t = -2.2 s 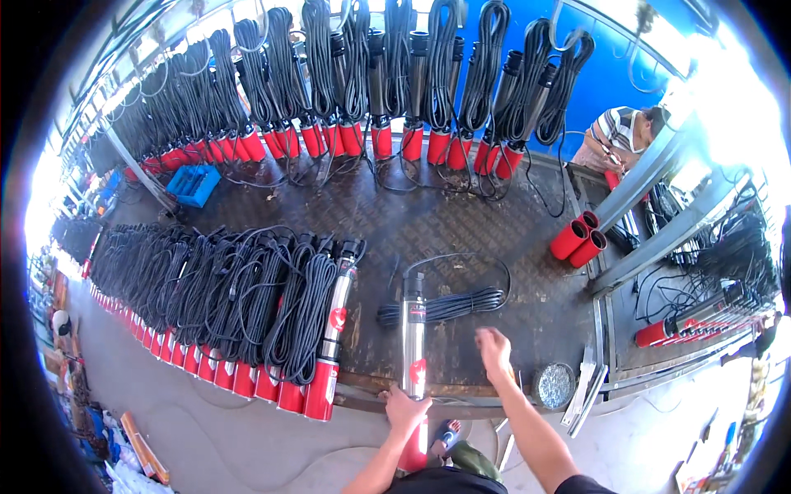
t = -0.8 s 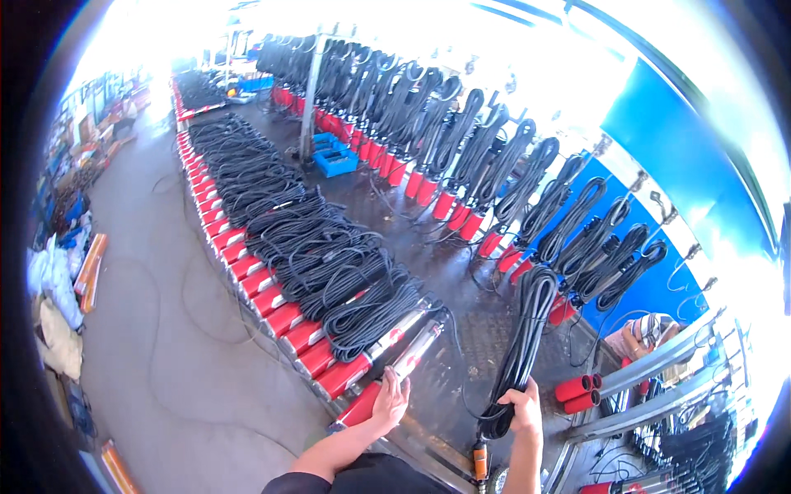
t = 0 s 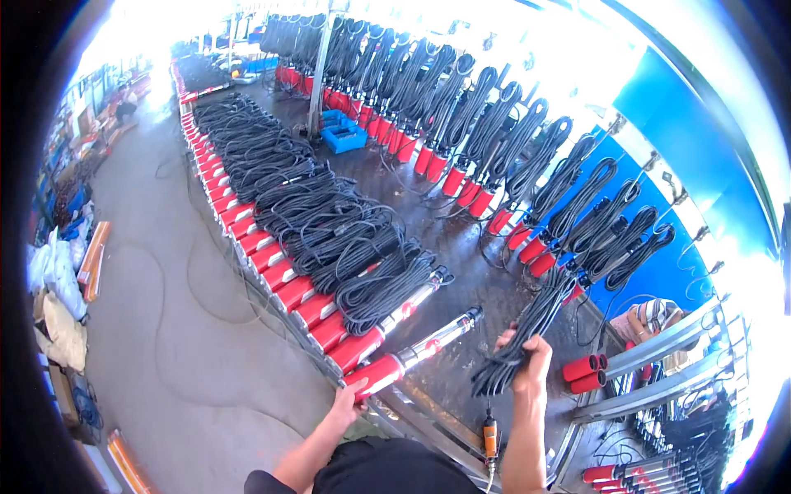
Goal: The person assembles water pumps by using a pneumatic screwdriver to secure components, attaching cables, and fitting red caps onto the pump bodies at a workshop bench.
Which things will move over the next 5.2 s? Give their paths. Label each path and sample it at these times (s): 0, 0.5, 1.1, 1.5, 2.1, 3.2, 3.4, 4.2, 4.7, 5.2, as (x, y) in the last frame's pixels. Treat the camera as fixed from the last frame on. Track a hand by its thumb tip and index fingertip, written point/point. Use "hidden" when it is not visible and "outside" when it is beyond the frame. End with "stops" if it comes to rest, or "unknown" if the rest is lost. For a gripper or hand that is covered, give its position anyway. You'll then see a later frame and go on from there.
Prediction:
steel water pump with red base: (413, 356) (408, 345) (418, 331) stops
coiled black power cable: (529, 331) (476, 230) (451, 282) (407, 313) (425, 313) stops
steel water pump with red base: (630, 468) (630, 468) (630, 468) (630, 468) (630, 468) (630, 468) (630, 468) (630, 440) (582, 434) (499, 414)
coiled black power cable: hidden hidden hidden hidden hidden (702, 418) (702, 418) (702, 418) (704, 421) (646, 381)
left hand: (365, 380)/(362, 382) (374, 377)/(376, 386) (366, 341)/(369, 351) (361, 297)/(362, 296) (370, 333)/(373, 333) (639, 437)/(645, 431) (677, 451)/(684, 444) (676, 439)/(681, 432) (672, 439)/(676, 423) (594, 438)/(611, 430)
right hand: (528, 342)/(515, 325) (504, 218)/(486, 204) (476, 282)/(445, 261) (394, 334)/(417, 326) (450, 349)/(452, 348) outside outside outside (686, 422)/(691, 432) (655, 435)/(663, 409)

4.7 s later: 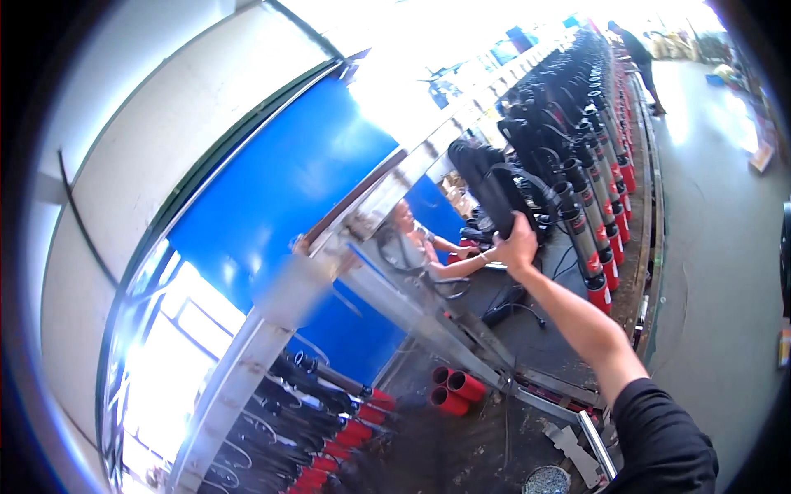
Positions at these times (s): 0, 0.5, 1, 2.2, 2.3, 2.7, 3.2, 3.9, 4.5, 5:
steel water pump with red base: (475, 493) outside outside outside outside outside outside outside outside outside
coiled black power cable: (492, 191) (408, 418) outside stops
right hand: (494, 236)/(510, 217) (455, 457)/(424, 430) outside outside outside outside outside outside stops

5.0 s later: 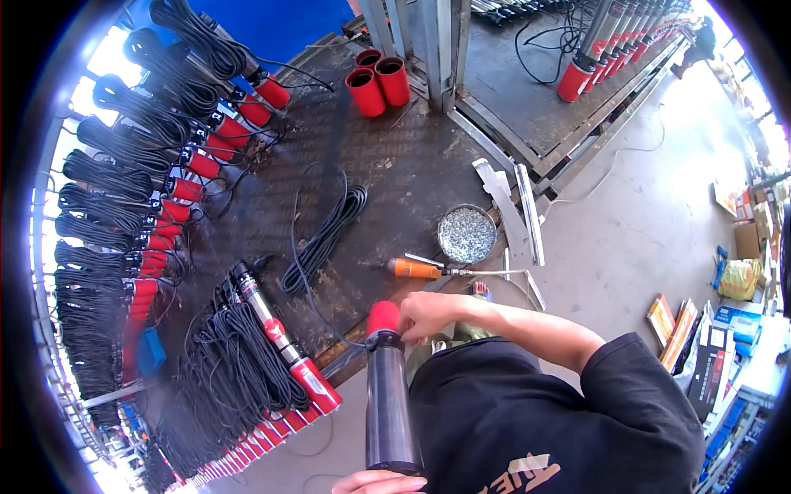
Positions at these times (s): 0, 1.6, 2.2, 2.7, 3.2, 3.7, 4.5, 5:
steel water pump with red base: (388, 393) (396, 386) (385, 398) (417, 391) (410, 396) (407, 395) (389, 371) (318, 268)
thin perforated metal strip: hidden (501, 198) (442, 273) (368, 295) (383, 343) (383, 346) (352, 304) (338, 284)
left hand: outside (364, 332)/(374, 344) (324, 328)/(341, 336) (352, 342)/(342, 321) (376, 380)/(370, 349) (390, 385)/(370, 355) (395, 369)/(374, 356) (324, 291)/(338, 297)
right hand: (409, 338)/(409, 338) (502, 215)/(515, 210) (418, 285)/(422, 280) (364, 316)/(369, 297) (405, 336)/(392, 332) (419, 352)/(393, 337) (403, 367)/(351, 368) (331, 298)/(338, 287)

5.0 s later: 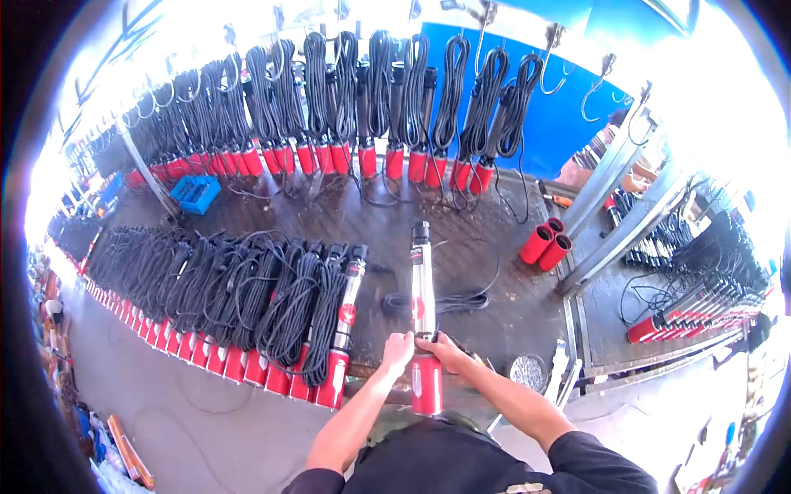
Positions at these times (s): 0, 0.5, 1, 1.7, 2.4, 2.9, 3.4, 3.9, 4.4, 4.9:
steel water pump with red base: (424, 315) (420, 336) (421, 331) (417, 337) (423, 337) (425, 339) (425, 339) (422, 338) (417, 309) (424, 337)
thin perforated metal strip: (425, 337) (418, 359) (419, 358) (415, 360) (422, 359) stops
orange pneumatic screwdriver: (482, 370) (482, 370) (482, 370) (482, 370) (482, 370) (482, 370) (482, 370) (491, 371) (468, 313) (482, 352)
left hand: (412, 332)/(411, 344) (421, 358)/(411, 360) (431, 373)/(408, 356) (418, 366)/(409, 364) (430, 365)/(413, 355) (432, 365)/(419, 354) (432, 366)/(417, 355) (427, 366)/(414, 354) (423, 361)/(416, 349) (431, 365)/(416, 354)
right hand: (417, 340)/(420, 339) (423, 358)/(418, 360) (418, 361)/(426, 360) (424, 356)/(424, 364) (521, 387)/(524, 386) (437, 360)/(440, 359) (467, 359)/(456, 366) (495, 359)/(476, 365) (448, 294)/(479, 282) (466, 343)/(471, 335)

